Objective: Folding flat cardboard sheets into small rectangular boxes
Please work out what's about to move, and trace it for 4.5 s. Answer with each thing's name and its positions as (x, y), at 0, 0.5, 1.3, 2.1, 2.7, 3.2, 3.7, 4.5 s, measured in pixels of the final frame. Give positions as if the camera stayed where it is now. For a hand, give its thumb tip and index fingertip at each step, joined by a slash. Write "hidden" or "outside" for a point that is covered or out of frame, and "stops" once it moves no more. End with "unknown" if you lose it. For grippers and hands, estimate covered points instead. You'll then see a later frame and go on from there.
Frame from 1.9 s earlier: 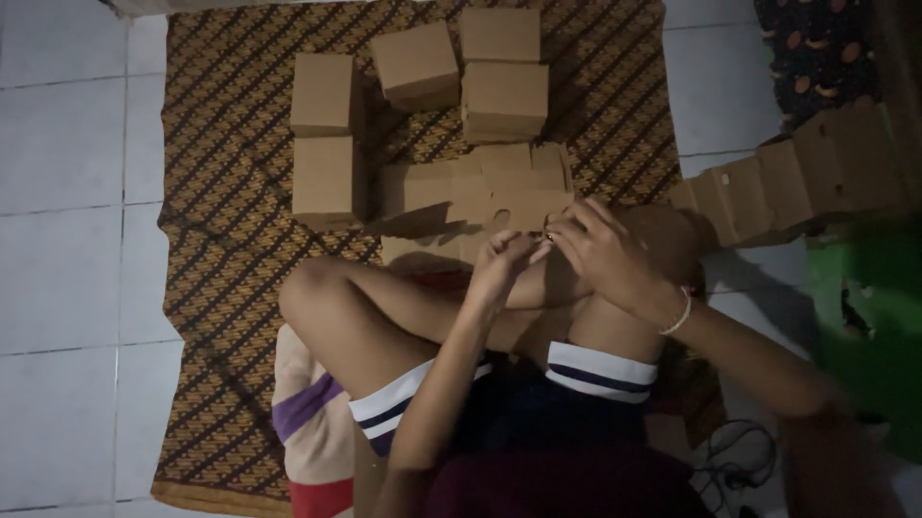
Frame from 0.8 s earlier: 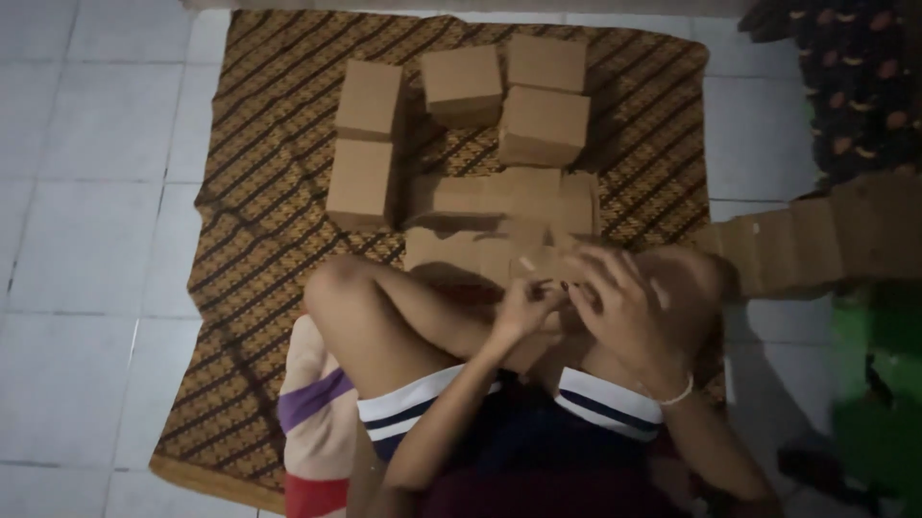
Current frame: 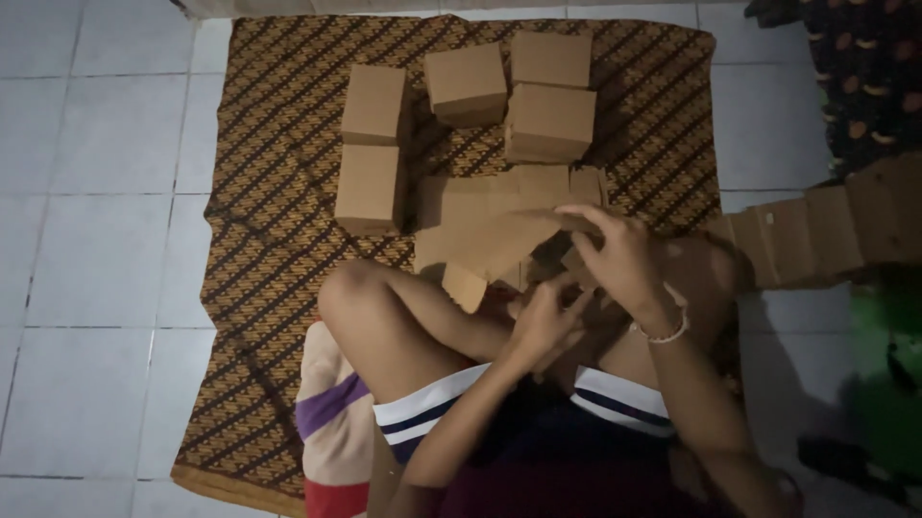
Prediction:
brown cardboard box blank with scalloped flap: (540, 259) (541, 232) (538, 264) (535, 272) (540, 274) (574, 244) (567, 245) (561, 250)
left hand: (588, 294)/(581, 288) (550, 269)/(550, 250) (546, 256)/(547, 249) (481, 227)/(503, 255) (506, 251)/(510, 243) (558, 230)/(551, 241) (534, 273)/(540, 250) (560, 284)/(559, 264)
right hand: (575, 237)/(562, 205) (581, 214)/(586, 205) (551, 287)/(566, 251) (558, 258)/(556, 258) (582, 246)/(581, 244) (590, 203)/(592, 206) (584, 207)/(584, 208) (587, 211)/(590, 213)

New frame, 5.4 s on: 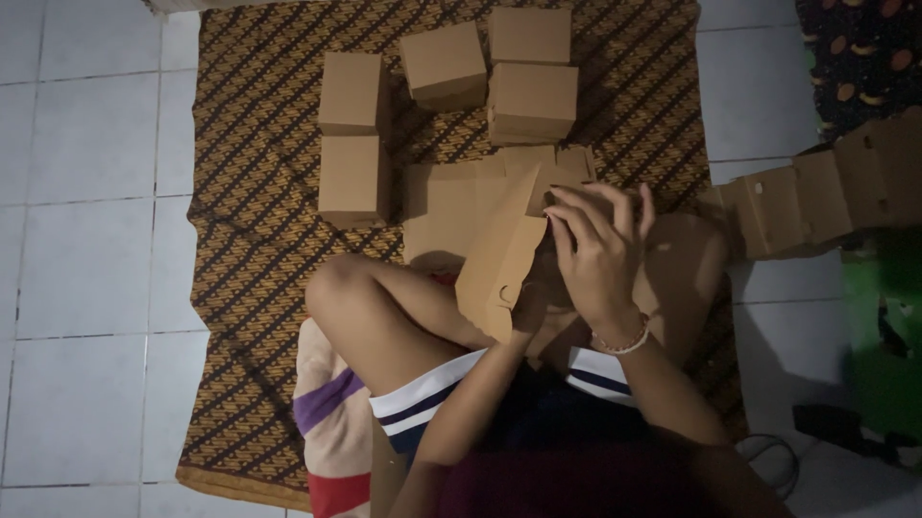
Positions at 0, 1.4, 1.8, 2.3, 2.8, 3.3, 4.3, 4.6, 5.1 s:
brown cardboard box blank with scalloped flap: (539, 242) (527, 243) (516, 236) (500, 241) (486, 260) (502, 259) (513, 242) (511, 255) (515, 265)
left hand: (511, 276)/(507, 258) (537, 254)/(529, 252) (494, 223)/(502, 225) (422, 229)/(433, 232) (423, 285)/(420, 279) (537, 288)/(524, 273) (518, 245)/(508, 234) (525, 240)/(519, 248) (567, 272)/(532, 280)
right hand: (545, 208)/(551, 212) (540, 253)/(541, 248) (534, 283)/(511, 266) (589, 275)/(615, 228) (588, 248)/(600, 233) (568, 238)/(578, 235) (563, 247)/(552, 246) (547, 251)/(558, 246) (544, 244)/(547, 247)

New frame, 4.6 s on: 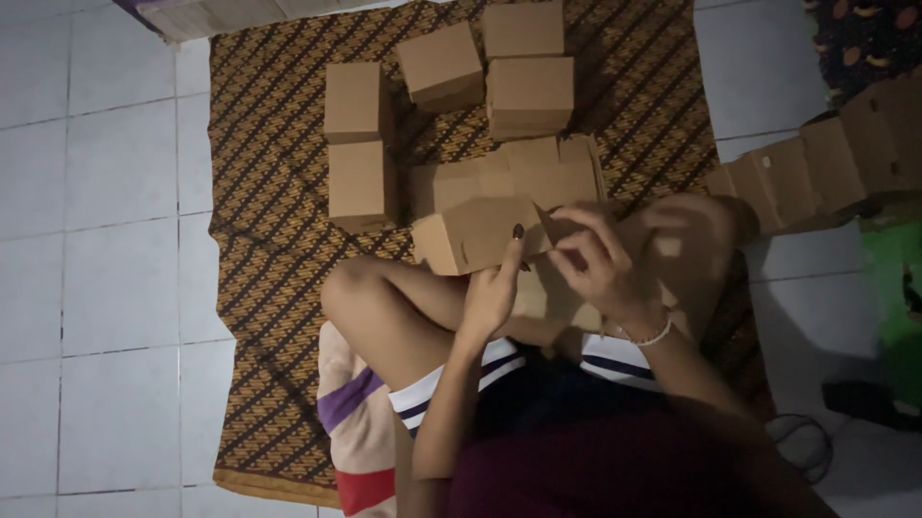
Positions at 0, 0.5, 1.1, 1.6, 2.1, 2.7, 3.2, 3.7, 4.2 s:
brown cardboard box blank with scalloped flap: (511, 248) (515, 257) (529, 270) (524, 241) (521, 230) (521, 221) stops
left hand: (522, 231)/(520, 241) (565, 259)/(534, 271) (566, 279)/(541, 267) (541, 257)/(536, 253) (528, 241)/(533, 238) (525, 231)/(535, 229) (527, 227)/(531, 235) (515, 229)/(518, 228) (519, 220)/(529, 220)
right hand: (546, 241)/(556, 235) (542, 234)/(545, 237) (522, 245)/(532, 241) (534, 227)/(535, 224) (541, 216)/(540, 213) (539, 214)/(548, 213) (536, 224)/(547, 222) (532, 222)/(541, 219) (542, 219)/(553, 218)

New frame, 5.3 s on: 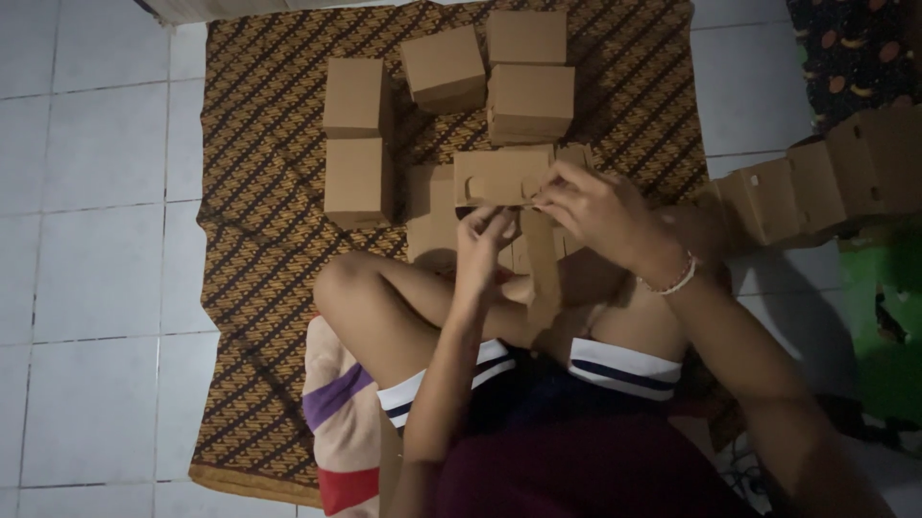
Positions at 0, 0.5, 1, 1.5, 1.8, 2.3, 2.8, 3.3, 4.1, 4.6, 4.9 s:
brown cardboard box blank with scalloped flap: (519, 209) (514, 201) (522, 193) (523, 208) (528, 212) (483, 179) (467, 189) (515, 216) (515, 218) (512, 221) (525, 246)
left hand: (511, 206)/(514, 205) (507, 193)/(505, 220) (542, 216)/(543, 231) (529, 220)/(538, 237) (487, 193)/(508, 212) (459, 188)/(478, 169) (436, 204)/(441, 183) (509, 212)/(511, 211) (539, 214)/(543, 232) (547, 220)/(551, 240) (566, 240)/(565, 246)
right hand: (543, 203)/(550, 204) (538, 235)/(530, 201) (545, 201)/(544, 156) (554, 208)/(553, 162) (563, 205)/(556, 149) (547, 262)/(572, 208) (577, 236)/(579, 226) (584, 206)/(585, 200) (565, 234)/(568, 222) (561, 221)/(574, 222) (566, 222)/(567, 215)

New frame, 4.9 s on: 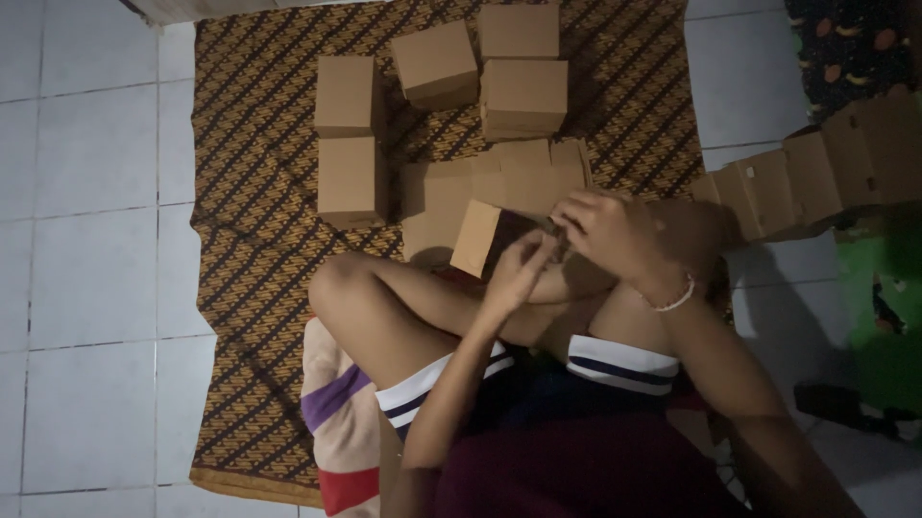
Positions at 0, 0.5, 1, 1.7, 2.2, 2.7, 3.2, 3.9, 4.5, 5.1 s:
brown cardboard box blank with scalloped flap: (519, 245) (516, 233) (521, 233) (521, 238) (521, 234) (518, 241) (514, 227) (518, 225) (548, 220) (528, 237)
left hand: (560, 238)/(559, 244) (575, 249)/(574, 245) (555, 225)/(562, 231) (552, 230)/(560, 223) (554, 236)/(561, 223) (558, 232)/(561, 216) (539, 230)/(550, 217) (533, 228)/(536, 229) (473, 233)/(474, 223) (426, 221)/(448, 215)
right hand: (559, 220)/(560, 212) (563, 208)/(560, 199) (567, 207)/(564, 202) (568, 210)/(562, 202) (566, 213)/(566, 208) (565, 208)/(567, 204) (561, 225)/(565, 224) (570, 240)/(566, 236) (630, 226)/(633, 198) (588, 207)/(594, 199)

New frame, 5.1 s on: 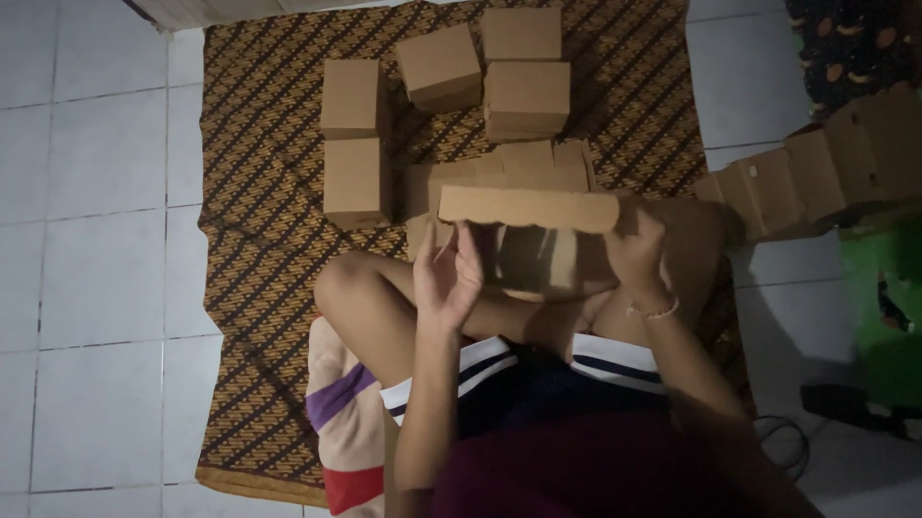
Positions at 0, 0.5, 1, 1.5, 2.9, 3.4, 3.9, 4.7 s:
brown cardboard box blank with scalloped flap: (530, 237) (539, 235) (537, 235) (535, 237) (533, 220) (525, 221) (520, 232) (525, 212)
left hand: (429, 222)/(451, 216) (529, 230)/(539, 236) (527, 213)/(534, 219) (530, 227)/(527, 236) (544, 224)/(541, 205) (546, 225)/(541, 203) (544, 234)/(542, 210) (529, 220)/(523, 212)
right hand: (590, 207)/(596, 199) (591, 211)/(576, 202) (568, 209)/(568, 202) (567, 202)/(565, 206) (566, 201)/(572, 206) (565, 205)/(565, 205) (553, 212)/(555, 215) (550, 244)/(570, 171)

